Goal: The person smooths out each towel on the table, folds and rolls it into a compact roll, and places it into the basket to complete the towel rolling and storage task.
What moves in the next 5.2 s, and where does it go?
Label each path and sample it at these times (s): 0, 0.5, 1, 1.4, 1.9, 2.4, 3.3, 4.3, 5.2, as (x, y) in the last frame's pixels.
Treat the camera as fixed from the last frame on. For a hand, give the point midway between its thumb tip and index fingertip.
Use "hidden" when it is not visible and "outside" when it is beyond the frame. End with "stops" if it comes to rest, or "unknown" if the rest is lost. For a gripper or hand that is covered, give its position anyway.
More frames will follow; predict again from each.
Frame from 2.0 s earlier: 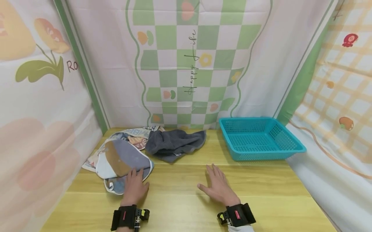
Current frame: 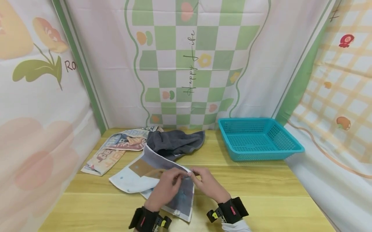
blue, brown and white towel: (153, 179) (170, 189) (181, 187) (176, 183) (175, 172) (179, 145) (186, 191) stops
left hand: (191, 175) (179, 173) (163, 171) (148, 163) (136, 152) (128, 131) (145, 180) (156, 169) (146, 170)
right hand: (193, 177) (198, 177) (218, 171) (221, 180) (230, 158) (243, 131) (238, 191) (220, 171) (228, 171)

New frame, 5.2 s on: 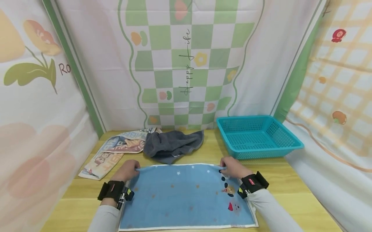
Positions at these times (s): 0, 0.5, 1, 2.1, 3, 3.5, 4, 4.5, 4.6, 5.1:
blue, brown and white towel: (186, 195) (185, 196) (186, 194) (189, 173) (189, 183) (188, 183) (189, 183) (190, 182) (190, 182) (194, 182)
left hand: (144, 172) (143, 168) (140, 164) (140, 151) (138, 180) (140, 199) (148, 180) (151, 181) (151, 181) (154, 182)
right hand: (228, 171) (227, 170) (235, 164) (242, 150) (247, 179) (242, 196) (249, 177) (249, 183) (250, 183) (252, 178)

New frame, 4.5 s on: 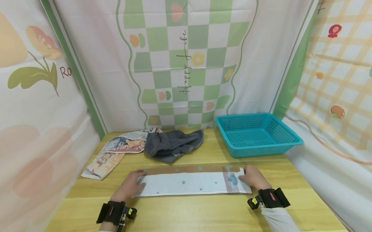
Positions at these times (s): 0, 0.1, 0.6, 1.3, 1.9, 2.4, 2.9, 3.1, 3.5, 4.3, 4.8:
blue, brown and white towel: (191, 180) (190, 180) (195, 180) (207, 177) (213, 175) (216, 174) (212, 173) (207, 172) (197, 175) (198, 175) (196, 172)
left hand: (152, 180) (152, 180) (155, 180) (169, 177) (182, 175) (194, 176) (198, 175) (198, 170) (201, 159) (197, 163) (187, 154)
right hand: (249, 179) (250, 179) (252, 175) (267, 169) (263, 156) (251, 146) (230, 141) (217, 145) (201, 160) (204, 163) (212, 170)

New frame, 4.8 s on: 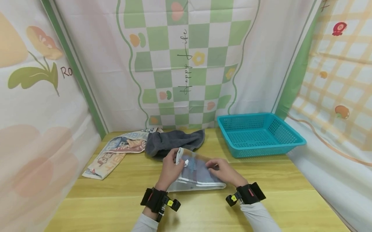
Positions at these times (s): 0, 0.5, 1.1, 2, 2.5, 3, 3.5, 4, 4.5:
blue, brown and white towel: (196, 173) (191, 173) (185, 171) (187, 178) (195, 180) (200, 182) (197, 182) (196, 180) (197, 175)
left hand: (188, 154) (176, 156) (169, 153) (168, 171) (189, 176) (202, 170) (202, 169) (203, 175) (204, 188)
right hand: (213, 171) (213, 172) (211, 170) (211, 178) (219, 188) (219, 200) (216, 210) (208, 201) (207, 193)

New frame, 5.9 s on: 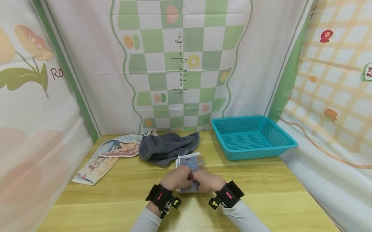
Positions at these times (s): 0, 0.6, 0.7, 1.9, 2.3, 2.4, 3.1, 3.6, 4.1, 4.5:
left hand: (194, 183) (193, 181) (193, 181) (196, 177) (196, 177) (194, 177) (198, 170) (195, 176) (194, 171) (189, 172)
right hand: (206, 187) (204, 182) (205, 182) (204, 176) (203, 174) (200, 172) (200, 170) (197, 168) (193, 173) (189, 174)

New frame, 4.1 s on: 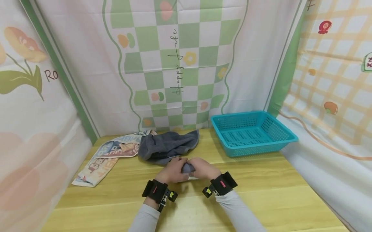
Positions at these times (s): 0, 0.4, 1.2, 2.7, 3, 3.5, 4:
blue, brown and white towel: (188, 169) (184, 171) (190, 150) (231, 124) (231, 127) (227, 130) (225, 129)
left hand: (194, 169) (190, 170) (171, 157) (173, 160) (173, 160) (173, 160) (169, 156)
right hand: (193, 171) (190, 173) (199, 154) (241, 126) (241, 129) (236, 135) (233, 135)

